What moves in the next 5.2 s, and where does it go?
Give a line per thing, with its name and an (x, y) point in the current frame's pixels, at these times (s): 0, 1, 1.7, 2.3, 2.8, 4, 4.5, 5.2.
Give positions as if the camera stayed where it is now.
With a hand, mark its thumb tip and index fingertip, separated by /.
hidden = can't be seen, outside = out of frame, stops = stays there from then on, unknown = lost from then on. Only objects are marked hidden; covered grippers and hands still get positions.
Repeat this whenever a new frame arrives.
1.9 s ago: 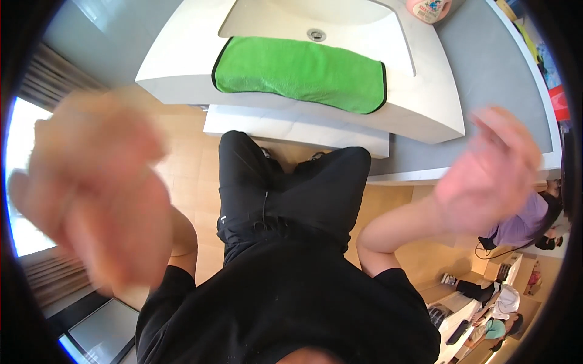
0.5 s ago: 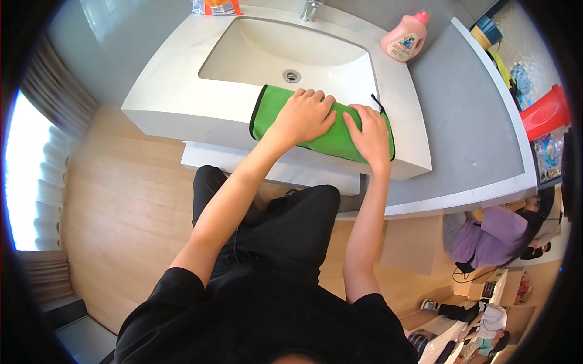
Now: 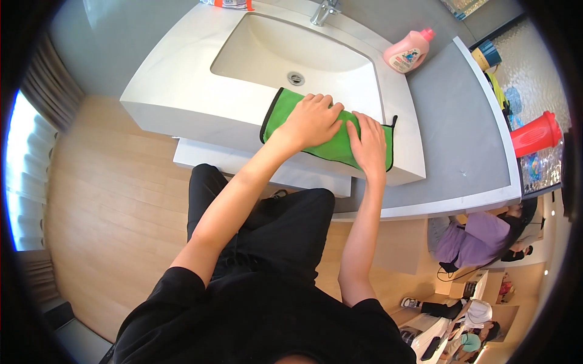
green cloth with black trim: (332, 133) (286, 127) (336, 148) (332, 149) (248, 127) (341, 164) (344, 165) (199, 128)
left hand: (336, 121)/(338, 109) (259, 121)/(264, 108) (292, 127)/(310, 160) (290, 123)/(304, 154) (188, 101)/(205, 123) (307, 129)/(312, 159) (302, 130)/(317, 155) (141, 95)/(157, 114)
right hand: (349, 124)/(356, 114) (307, 110)/(315, 106) (371, 147)/(371, 154) (389, 155)/(359, 169) (319, 135)/(279, 152) (395, 159)/(364, 170) (398, 161)/(375, 172) (270, 116)/(237, 147)

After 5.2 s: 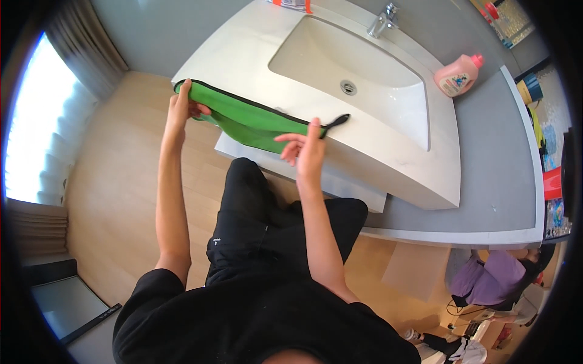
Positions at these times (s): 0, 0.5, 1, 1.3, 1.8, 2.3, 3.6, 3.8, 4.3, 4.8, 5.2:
green cloth with black trim: (248, 121) (252, 121) (372, 173) (394, 180) (370, 169) (245, 119) (414, 191) (414, 191) (393, 181) (263, 123) (240, 116)
left hand: (192, 80)/(206, 101) (195, 78)/(208, 107) (327, 129)/(339, 164) (356, 143)/(365, 173) (322, 121)/(337, 153) (185, 78)/(196, 100) (390, 158)/(398, 188) (395, 160)/(400, 186) (362, 143)/(371, 168) (199, 79)/(215, 100) (180, 74)/(199, 101)
right hand: (321, 121)/(283, 146) (324, 121)/(293, 152) (429, 177)/(404, 188) (443, 187)/(422, 197) (426, 177)/(402, 188) (304, 113)/(278, 146) (457, 198)/(438, 205) (457, 198)/(440, 205) (441, 187)/(421, 199) (331, 124)/(305, 157) (304, 113)/(283, 152)

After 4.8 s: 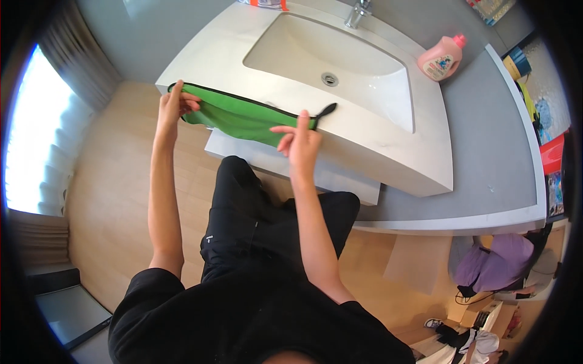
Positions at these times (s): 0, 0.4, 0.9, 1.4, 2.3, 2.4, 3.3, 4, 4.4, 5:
green cloth with black trim: (242, 116) (221, 112) (250, 121) (378, 165) (349, 152) (323, 143) (234, 129) (391, 175) (389, 173) (288, 131)
left hand: (182, 81)/(198, 100) (165, 78)/(184, 102) (187, 83)/(209, 111) (334, 123)/(348, 163) (296, 109)/(314, 146) (262, 99)/(282, 133) (186, 82)/(206, 109) (365, 139)/(374, 176) (361, 135)/(369, 172) (232, 88)/(249, 120)
right hand: (307, 112)/(284, 147) (279, 103)/(263, 143) (317, 116)/(295, 151) (432, 170)/(410, 182) (413, 160)/(389, 175) (393, 148)/(368, 167) (288, 106)/(270, 141) (442, 176)/(423, 183) (441, 178)/(421, 186) (361, 133)/(337, 157)

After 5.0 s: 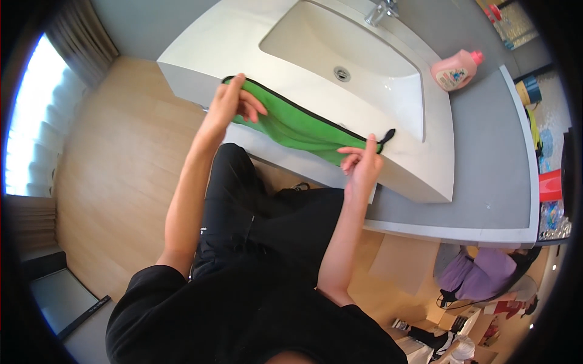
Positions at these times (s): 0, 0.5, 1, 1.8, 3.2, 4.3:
green cloth with black trim: (301, 126) (227, 117) (265, 118) (399, 180) (230, 109) (391, 174)
left hand: (243, 73)/(258, 110) (191, 60)/(209, 91) (208, 65)/(227, 101) (379, 143)/(381, 181) (182, 58)/(201, 92) (365, 133)/(369, 173)
right hand: (374, 137)/(346, 159) (294, 93)/(266, 126) (340, 117)/(312, 147) (444, 189)/(424, 194) (296, 96)/(270, 132) (440, 184)/(418, 191)

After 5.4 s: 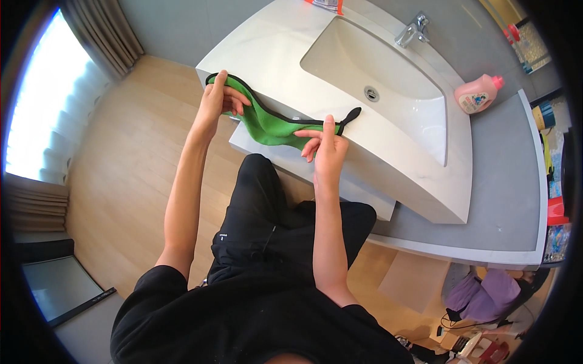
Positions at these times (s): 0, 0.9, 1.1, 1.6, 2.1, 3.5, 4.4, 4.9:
green cloth with black trim: (271, 128) (416, 207) (418, 207) (402, 194) (285, 124) (416, 197) (302, 132) (283, 137)
left hand: (224, 71)/(246, 102) (414, 173)/(409, 209) (415, 174)/(409, 210) (394, 157)/(390, 193) (228, 70)/(242, 103) (401, 162)/(395, 200) (241, 76)/(257, 111) (251, 78)/(266, 116)
right hand: (332, 117)/(301, 142) (457, 207)/(438, 213) (459, 210)/(441, 216) (453, 202)/(430, 212) (355, 129)/(321, 151) (458, 209)/(439, 213) (371, 140)/(338, 165) (342, 124)/(314, 154)

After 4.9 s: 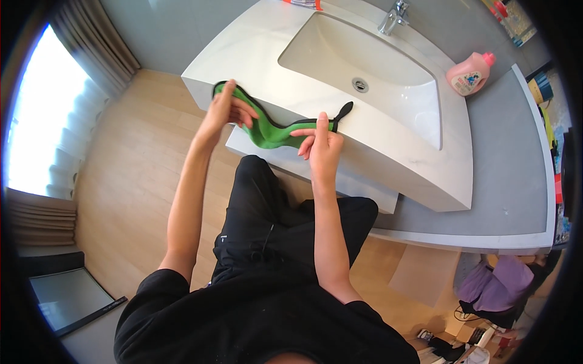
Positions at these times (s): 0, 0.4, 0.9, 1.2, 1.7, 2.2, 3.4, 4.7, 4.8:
green cloth with black trim: (268, 133) (348, 169) (397, 176) (387, 172) (307, 139) (246, 127) (392, 175) (306, 138) (306, 138)
left hand: (233, 80)/(251, 115) (350, 127)/(353, 170) (364, 134)/(365, 176) (351, 125)/(356, 165) (252, 89)/(268, 120) (222, 79)/(237, 109) (363, 132)/(367, 175) (246, 91)/(270, 116) (244, 91)/(268, 115)
right hand: (324, 115)/(300, 147) (391, 147)/(365, 169) (451, 187)/(429, 198) (444, 182)/(420, 192) (378, 138)/(347, 159) (285, 97)/(260, 125) (450, 186)/(429, 191) (379, 141)/(345, 149) (378, 140)/(344, 147)

